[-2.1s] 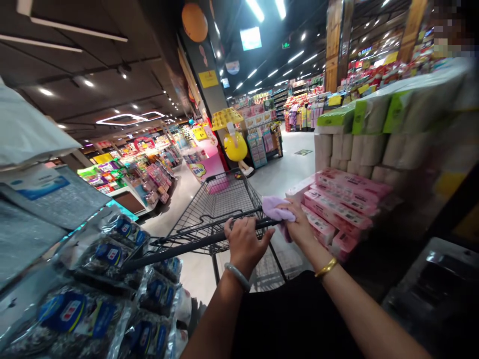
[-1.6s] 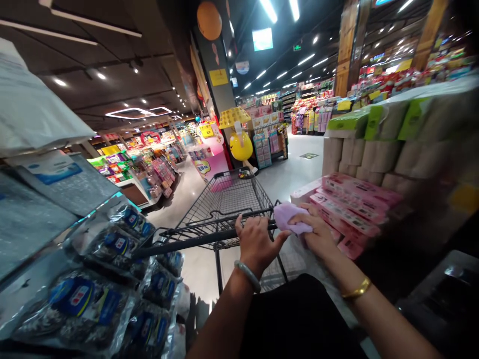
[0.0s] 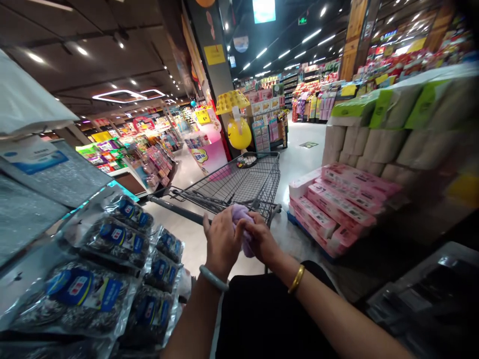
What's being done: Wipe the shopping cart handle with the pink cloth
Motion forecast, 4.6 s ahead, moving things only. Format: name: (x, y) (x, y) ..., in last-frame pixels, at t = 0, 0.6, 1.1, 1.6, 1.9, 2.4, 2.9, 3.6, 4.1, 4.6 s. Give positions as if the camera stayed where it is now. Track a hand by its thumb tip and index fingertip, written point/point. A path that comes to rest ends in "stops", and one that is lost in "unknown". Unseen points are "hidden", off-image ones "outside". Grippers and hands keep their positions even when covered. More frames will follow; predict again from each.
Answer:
black wire shopping cart: (228, 191) (230, 190) (237, 188) (236, 188) (231, 187) (221, 193) (219, 197) (221, 200) (221, 201) (225, 200)
pink cloth: (242, 223) (234, 214) (245, 217) (247, 211) (227, 210) (234, 204) (246, 206) (239, 219) (226, 228) (258, 207)
left hand: (241, 218)/(235, 206) (221, 222)/(221, 218) (241, 215)/(240, 203) (228, 215)/(231, 213) (212, 214)/(219, 212) (207, 212)/(203, 214) (227, 210)/(222, 203) (222, 219)/(219, 216) (220, 225)/(219, 217) (221, 221)/(221, 215)
right hand: (243, 226)/(237, 219) (244, 227)/(236, 210) (242, 228)/(241, 212) (245, 221)/(243, 208) (233, 217)/(227, 207) (235, 214)/(230, 204) (241, 217)/(239, 206) (238, 227)/(234, 220) (229, 238)/(225, 236) (261, 207)/(257, 203)

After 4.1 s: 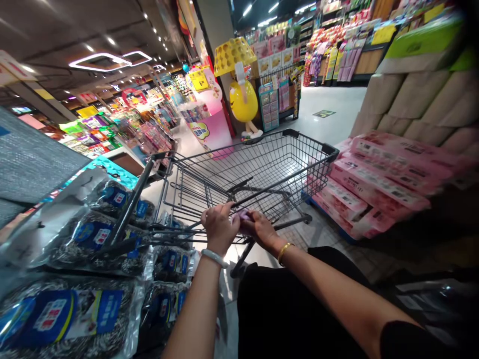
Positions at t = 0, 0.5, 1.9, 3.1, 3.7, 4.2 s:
black wire shopping cart: (236, 185) (241, 185) (245, 175) (245, 170) (248, 169) (245, 166)
pink cloth: (242, 217) (283, 192) (300, 161) (298, 172) (280, 195) hidden
left hand: (237, 216)/(235, 205) (238, 211)/(236, 203) (258, 179)/(255, 183) (263, 173)/(261, 180) (269, 181)/(272, 180) (266, 178)/(268, 183)
right hand: (247, 229)/(242, 227) (288, 191)/(282, 186) (306, 167)/(296, 162) (305, 179)/(296, 171) (281, 204)/(277, 209) unknown

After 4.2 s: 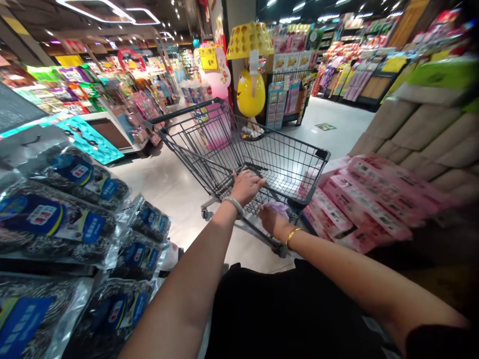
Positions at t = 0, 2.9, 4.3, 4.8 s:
black wire shopping cart: (243, 162) (252, 171) (255, 167) (248, 167)
pink cloth: hidden (294, 221) (309, 194) (301, 163)
left hand: (264, 180)/(264, 185) (268, 221)/(257, 227) (266, 213)/(255, 217) (258, 218)/(253, 226)

